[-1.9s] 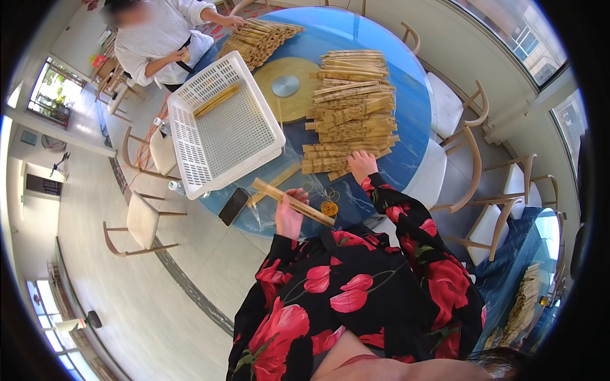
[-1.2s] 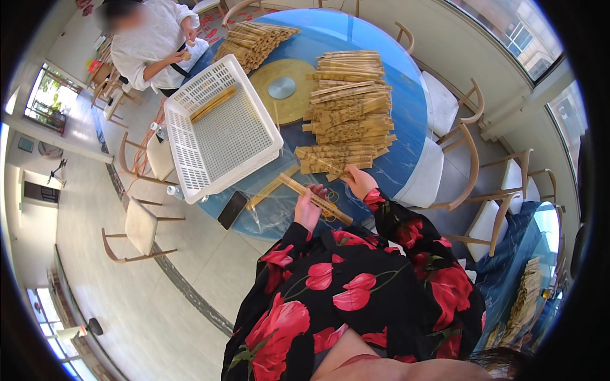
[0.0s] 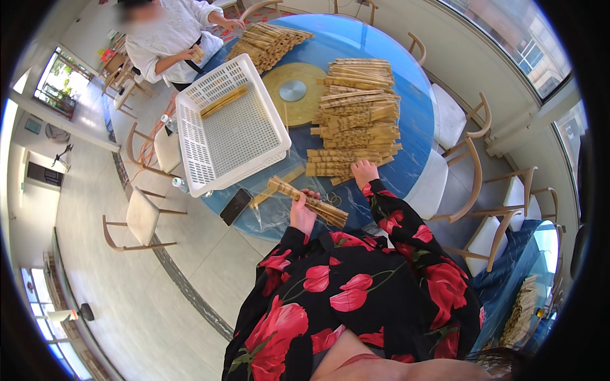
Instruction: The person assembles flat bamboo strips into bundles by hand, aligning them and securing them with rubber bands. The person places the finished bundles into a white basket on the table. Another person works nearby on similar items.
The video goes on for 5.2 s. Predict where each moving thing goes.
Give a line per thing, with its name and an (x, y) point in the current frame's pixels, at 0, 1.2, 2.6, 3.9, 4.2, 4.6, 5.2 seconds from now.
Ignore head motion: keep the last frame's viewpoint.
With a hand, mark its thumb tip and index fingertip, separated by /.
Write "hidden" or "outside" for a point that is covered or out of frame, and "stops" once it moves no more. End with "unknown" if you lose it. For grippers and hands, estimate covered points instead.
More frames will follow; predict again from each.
bundle of bamboo strips: (308, 201) (314, 194) (307, 203) (306, 200) (305, 198) (298, 209) (304, 203)
left hand: (300, 194)/(304, 191) (307, 185)/(314, 186) (301, 192)/(303, 193) (292, 193)/(304, 189) (286, 194)/(302, 188) (294, 196)/(299, 203) (296, 190)/(301, 195)
right hand: (355, 172)/(354, 168) (339, 203)/(333, 192) (359, 163)/(359, 161) (327, 207)/(326, 191) (325, 210)/(323, 194) (330, 207)/(330, 198) (360, 168)/(359, 162)

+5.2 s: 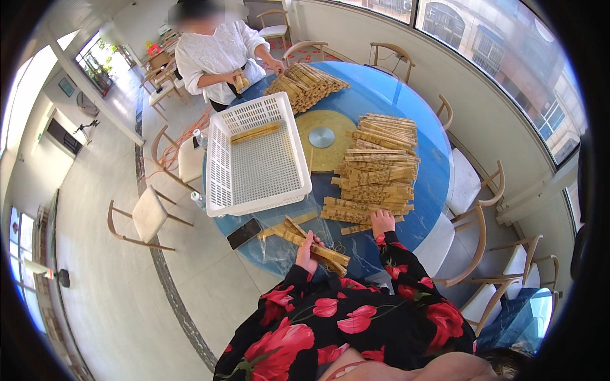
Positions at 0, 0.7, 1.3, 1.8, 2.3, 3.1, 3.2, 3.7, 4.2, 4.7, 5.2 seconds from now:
bundle of bamboo strips: (313, 246) (309, 230) (319, 224) (315, 241) (321, 245) (319, 242) (315, 241) (318, 241) (321, 236) (307, 255) (308, 250)
flat bamboo strip: hidden hidden hidden hidden (356, 193) (355, 212) (344, 211) (347, 204) (353, 214) stops
left hand: (308, 232)/(312, 238) (314, 225)/(312, 212) (327, 224)/(327, 209) (313, 229)/(314, 223) (314, 234)/(321, 230) (321, 240)/(322, 234) (318, 238)/(319, 231) (321, 240)/(324, 236) (311, 235)/(315, 231) (299, 242)/(310, 243) (310, 246)/(310, 235)
right hand: (373, 222)/(373, 217) (374, 230)/(376, 227) (337, 250)/(330, 244) (363, 219)/(369, 217) (374, 208)/(375, 202) (359, 240)/(359, 243) (352, 238)/(352, 240) (365, 217)/(368, 207) (336, 247)/(333, 248) (352, 238)/(354, 233) (367, 224)/(369, 217)

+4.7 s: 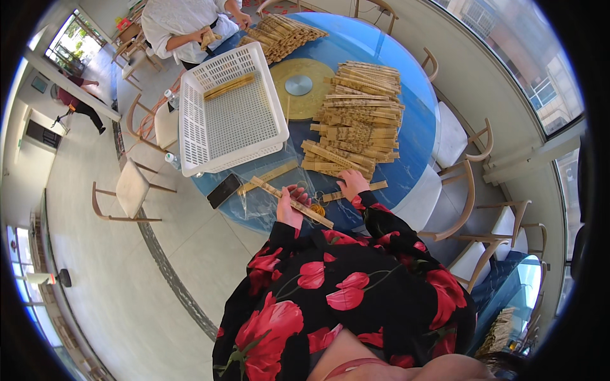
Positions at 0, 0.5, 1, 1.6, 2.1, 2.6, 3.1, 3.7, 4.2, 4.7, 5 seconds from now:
bundle of bamboo strips: (292, 202) (292, 197) (297, 193) (301, 188) (293, 191) (288, 202) (285, 201) (292, 198) (296, 194) (295, 183) (293, 188)
flat bamboo strip: (355, 191) (355, 191) (355, 191) (355, 191) (355, 191) (355, 191) (354, 192) (358, 191) (335, 171) (294, 181) hidden
flat bamboo strip: (335, 157) (334, 159) (339, 157) (302, 182) hidden hidden hidden hidden hidden hidden hidden
left hand: (282, 188)/(293, 189) (294, 192)/(293, 181) (296, 188)/(299, 179) (288, 180)/(304, 178) (287, 184)/(293, 182) (274, 188)/(281, 188) (271, 191)/(279, 187) (278, 186)/(286, 183) (282, 181)/(290, 178) (281, 181)/(298, 177) (281, 181)/(295, 177)
right hand: (338, 183)/(339, 177) (352, 169)/(353, 161) (355, 183)/(354, 182) (321, 205)/(318, 201) (314, 204)/(318, 197) (319, 200)/(315, 208) (363, 193)/(361, 188) (369, 194)/(367, 189) (342, 195)/(346, 178) (315, 203)/(307, 184) (314, 206)/(305, 188)

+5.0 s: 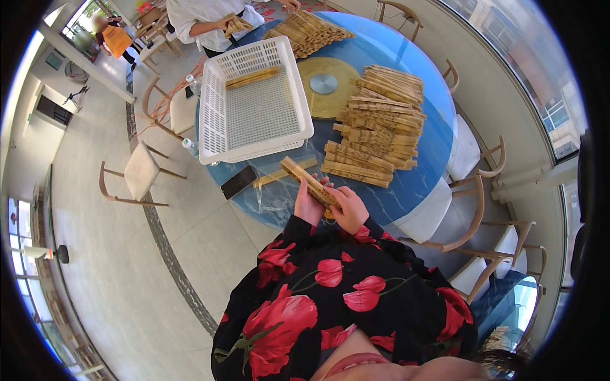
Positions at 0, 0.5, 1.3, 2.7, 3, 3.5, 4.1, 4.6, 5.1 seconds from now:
bundle of bamboo strips: (313, 187) (312, 191) (295, 198) (304, 190) (302, 191) (309, 189) (306, 195) (300, 195) (300, 195)
left hand: (300, 179)/(315, 176) (301, 180)/(306, 178) (285, 189)/(290, 186) (296, 184)/(307, 181) (295, 183)/(306, 180) (300, 181)/(306, 180) (296, 184)/(303, 186) (293, 184)/(296, 184) (292, 186)/(295, 186)
right hand: (333, 207)/(327, 189) (343, 198)/(339, 196) (376, 168)/(378, 161) (333, 205)/(323, 186) (332, 208)/(321, 189) (331, 198)/(327, 197) (329, 200)/(322, 205) (378, 168)/(376, 160) (378, 171)/(378, 166)

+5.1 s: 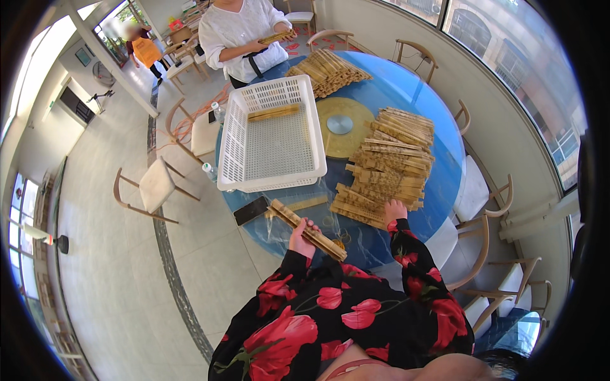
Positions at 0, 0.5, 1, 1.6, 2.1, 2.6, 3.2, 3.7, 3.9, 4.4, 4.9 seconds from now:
flat bamboo strip: hidden (351, 197) (316, 219) hidden hidden hidden hidden hidden hidden hidden hidden
flat bamboo strip: hidden hidden hidden hidden hidden hidden (363, 203) (349, 217) (341, 211) (316, 219) (315, 230)
right hand: (386, 211)/(386, 207) (367, 220)/(370, 212) (340, 244)/(339, 225) (331, 246)/(329, 228) (331, 244)/(327, 242) (329, 240)/(327, 246) (378, 219)/(378, 214) (356, 229)/(356, 222) (349, 223)/(344, 215) (330, 234)/(325, 226) (326, 241)/(323, 231)

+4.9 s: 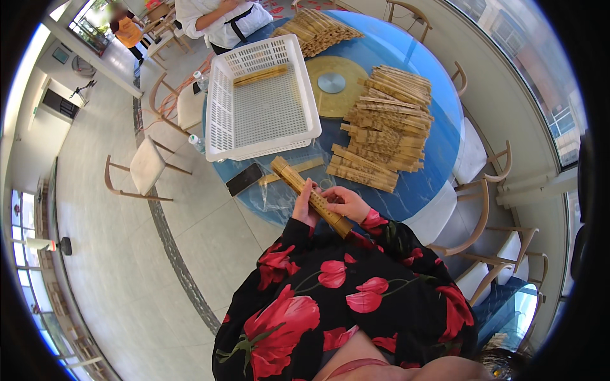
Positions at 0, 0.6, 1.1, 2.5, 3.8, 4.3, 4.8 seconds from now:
bundle of bamboo strips: (311, 197) (288, 194) (290, 196) (313, 193) (289, 198) (294, 197) (304, 193)
flat bamboo strip: hidden (355, 178) (360, 196) (365, 194) (362, 202) (358, 190) (309, 176)
left hand: (305, 182)/(312, 186) (279, 178)/(282, 183) (276, 180)/(278, 186) (302, 183)/(314, 176) (283, 183)/(286, 187) (289, 182)/(292, 185) (301, 180)/(307, 183)
right hand: (325, 207)/(321, 195) (380, 183)/(378, 174) (382, 179)/(381, 174) (341, 204)/(338, 206) (372, 201)/(371, 197) (368, 205)/(362, 202) (334, 203)/(329, 181)

